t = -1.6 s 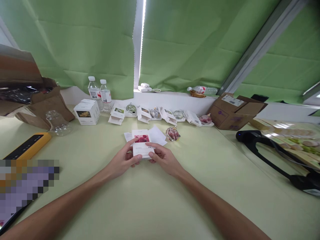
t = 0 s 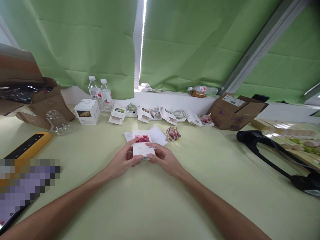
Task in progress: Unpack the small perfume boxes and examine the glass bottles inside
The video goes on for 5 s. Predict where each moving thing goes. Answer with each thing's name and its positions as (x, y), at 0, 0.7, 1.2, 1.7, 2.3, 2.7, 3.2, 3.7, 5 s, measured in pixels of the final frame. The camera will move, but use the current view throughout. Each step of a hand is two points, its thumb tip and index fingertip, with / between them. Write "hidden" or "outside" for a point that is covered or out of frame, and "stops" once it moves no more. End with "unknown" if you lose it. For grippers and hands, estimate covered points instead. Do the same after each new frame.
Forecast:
white perfume box with pink flower picture: (143, 146) (143, 146) (143, 146) (143, 146) (144, 146) (143, 146) (143, 146) (142, 143) (137, 153)
left hand: (142, 156)/(141, 140) (142, 155)/(141, 141) (142, 155)/(141, 140) (142, 155)/(140, 140) (142, 155)/(141, 140) (142, 154)/(141, 140) (138, 150)/(140, 140) (139, 153)/(132, 134) (145, 166)/(141, 139)
right hand: (150, 155)/(146, 146) (150, 155)/(146, 146) (150, 155)/(146, 146) (150, 155)/(146, 146) (150, 155)/(146, 146) (150, 155)/(146, 146) (150, 154)/(146, 146) (148, 158)/(153, 137) (147, 167)/(144, 148)

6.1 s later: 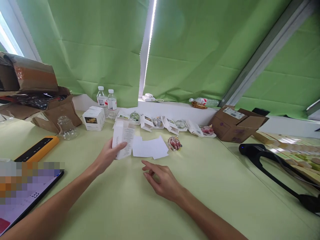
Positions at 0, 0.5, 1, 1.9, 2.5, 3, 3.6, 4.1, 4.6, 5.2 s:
white perfume box with pink flower picture: (123, 140) (120, 142) (115, 150) stops
white cardboard insert: (149, 148) (149, 148) (149, 148) (149, 148) (147, 151) (147, 152) (147, 157) (141, 158) (137, 157) (137, 157)
left hand: (129, 144)/(128, 141) (121, 140)/(118, 137) (114, 146)/(110, 141) (137, 163)/(139, 149) (140, 166)/(140, 156) (134, 159)/(138, 149) (141, 164)/(142, 161) (139, 160)/(139, 162) (139, 158)/(135, 153) (141, 160)/(140, 171)
right hand: (148, 176)/(143, 162) (150, 174)/(143, 168) (152, 169)/(146, 160) (152, 168)/(149, 158) (152, 167)/(148, 158) (157, 161)/(165, 143) (156, 158)/(154, 154) (154, 159)/(152, 164) stops

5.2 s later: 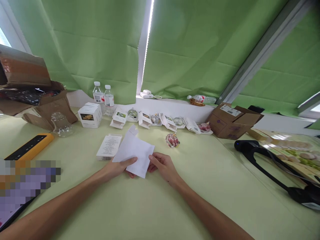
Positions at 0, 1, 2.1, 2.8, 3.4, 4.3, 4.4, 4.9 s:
white cardboard insert: (135, 154) (140, 157) (142, 157) stops
left hand: (139, 157)/(138, 168) (142, 165)/(143, 159) (143, 174)/(137, 142) (142, 171)/(137, 142) (142, 163)/(139, 142) stops

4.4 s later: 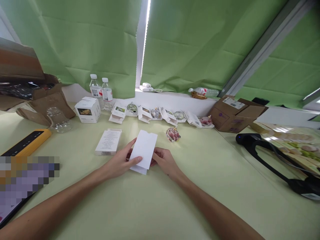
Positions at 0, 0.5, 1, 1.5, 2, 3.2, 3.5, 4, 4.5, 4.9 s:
left hand: (142, 157)/(140, 138) (142, 157)/(139, 138) (142, 157)/(139, 138) (142, 157)/(139, 138) (142, 157)/(138, 138) (142, 156)/(140, 138) (142, 157)/(143, 141) (138, 149)/(141, 140) (139, 151)/(142, 147) (138, 151)/(141, 145)
right hand: (150, 151)/(145, 153) (150, 152)/(145, 153) (149, 152)/(145, 153) (149, 152)/(145, 154) (149, 152)/(146, 155) (152, 148)/(146, 156) (157, 144)/(147, 155) (154, 146)/(149, 158) (154, 146)/(149, 158) (148, 154)/(145, 155)

